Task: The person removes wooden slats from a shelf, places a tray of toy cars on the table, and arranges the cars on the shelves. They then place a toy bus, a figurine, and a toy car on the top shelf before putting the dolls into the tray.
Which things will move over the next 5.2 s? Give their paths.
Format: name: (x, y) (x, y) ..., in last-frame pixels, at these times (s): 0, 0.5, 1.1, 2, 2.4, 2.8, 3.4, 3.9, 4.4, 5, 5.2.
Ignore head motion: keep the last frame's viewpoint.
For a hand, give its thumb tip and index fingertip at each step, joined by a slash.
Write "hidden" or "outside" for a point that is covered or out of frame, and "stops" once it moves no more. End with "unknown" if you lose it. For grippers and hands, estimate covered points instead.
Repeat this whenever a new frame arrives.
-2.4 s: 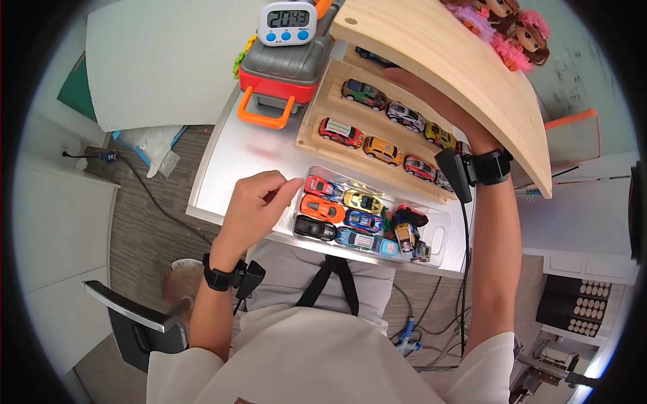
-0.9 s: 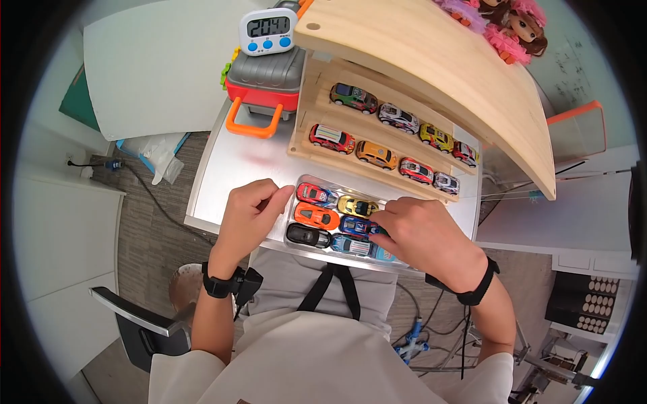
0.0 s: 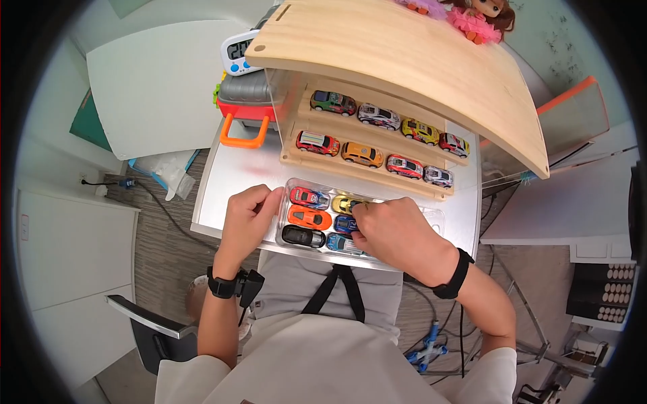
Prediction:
yellow and silver toy car: hidden hidden (397, 233) (380, 223) (380, 223) (380, 223) (377, 222) (448, 216) (448, 236) (459, 238) (427, 182)
right hand: (361, 231)/(370, 224) (363, 231)/(369, 229) (401, 236)/(409, 222) (417, 236)/(420, 225) (419, 252)/(426, 245) (423, 239)/(427, 237) (375, 239)/(395, 237) (447, 228)/(453, 230) (455, 249)/(458, 245) (456, 251)/(465, 235) (433, 202)/(437, 172)

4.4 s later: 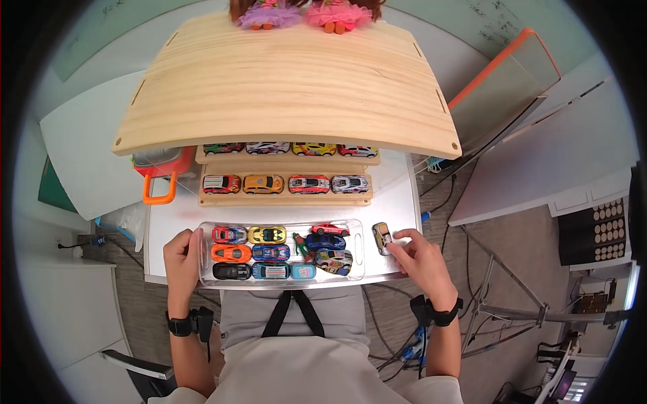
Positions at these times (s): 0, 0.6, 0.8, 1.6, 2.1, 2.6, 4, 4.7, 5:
yellow and silver toy car: (382, 238) (383, 242) (302, 203) (277, 92) (272, 97) (265, 107) stops
blue toy race car with red trim: (271, 252) (271, 252) (271, 252) (271, 252) (271, 252) (271, 252) (248, 257) (324, 112) (320, 109)
right hand: (391, 251)/(397, 245) (383, 256)/(389, 237) (314, 222)/(310, 190) (288, 103)/(302, 78) (283, 114)/(298, 87) (282, 261)/(293, 254) (259, 272)/(255, 249) (331, 130)/(350, 112) (329, 113)/(335, 88)

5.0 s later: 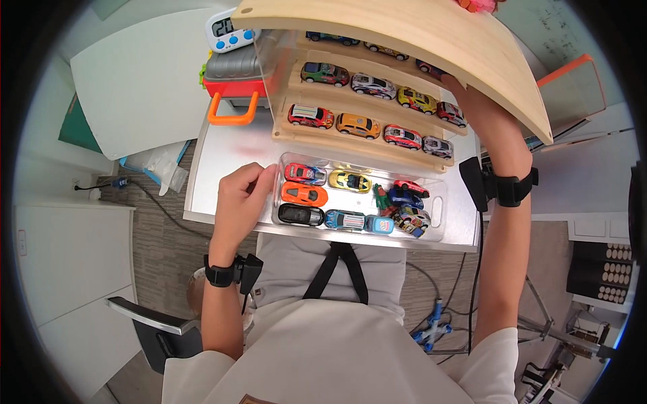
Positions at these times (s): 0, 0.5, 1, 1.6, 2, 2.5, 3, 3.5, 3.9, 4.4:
blue toy race car with red trim: (432, 70) (430, 68) (422, 65) (418, 64) (418, 65) hidden hidden hidden hidden hidden
light blue toy SUV with striped roof: (345, 220) (345, 220) (345, 220) (345, 220) (345, 220) (345, 220) (345, 220) (345, 220) (345, 219) (461, 198)
right hand: (442, 76)/(451, 56) (434, 70)/(444, 51) (436, 67)/(447, 47) (439, 66)/(443, 48) (436, 69)/(438, 48) (361, 221)/(358, 204) (314, 209)/(311, 208) (349, 212)/(344, 199) (359, 224)/(359, 208) (461, 196)/(456, 169)

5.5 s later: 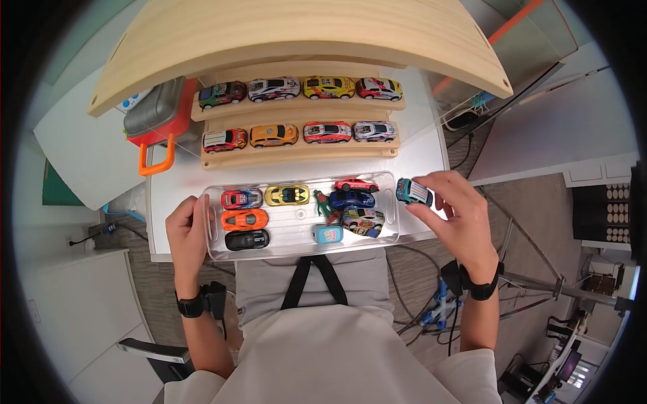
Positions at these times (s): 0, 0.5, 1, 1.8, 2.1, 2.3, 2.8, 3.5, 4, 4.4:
right hand: (412, 207)/(419, 181) (365, 56)/(384, 41) (386, 47)/(389, 22) (386, 47)/(397, 25) (382, 47)/(395, 25) (379, 47)/(387, 28) (426, 171)/(420, 156) (421, 196)/(415, 186) stops

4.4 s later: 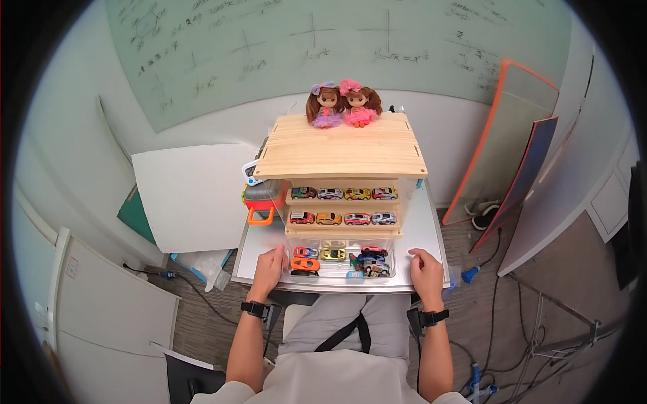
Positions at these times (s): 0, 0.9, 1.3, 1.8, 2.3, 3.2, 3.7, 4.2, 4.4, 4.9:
gold toy convertible: (333, 255) (333, 255) (333, 255) (333, 255) (333, 255) (335, 268) (337, 267) (310, 232) (299, 219) (318, 151)
left hand: (280, 246)/(283, 266) (281, 246)/(282, 265) (284, 246)/(280, 264) (286, 259)/(280, 265) (294, 257)/(294, 246) (337, 269)/(338, 256) (338, 266)/(339, 255) (317, 238)/(319, 211) (310, 223)/(306, 198) (319, 160)/(322, 136)

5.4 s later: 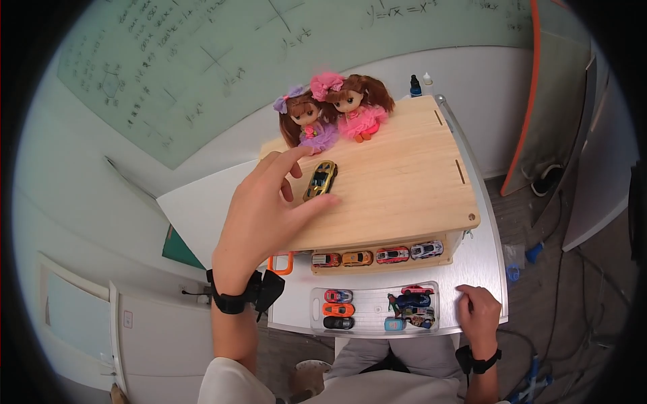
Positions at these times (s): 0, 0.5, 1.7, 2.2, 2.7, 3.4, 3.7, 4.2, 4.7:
gold toy convertible: (320, 182) (317, 185) (309, 188) (313, 176) (322, 180) (330, 172) stops
left hand: (324, 198)/(309, 154) (319, 215)/(322, 164) (296, 190)/(300, 159) (316, 205)/(312, 154) (319, 211)/(323, 158) (328, 201)/(333, 157) (331, 198)/(334, 155) (330, 200)/(336, 157) (296, 220)/(298, 188)

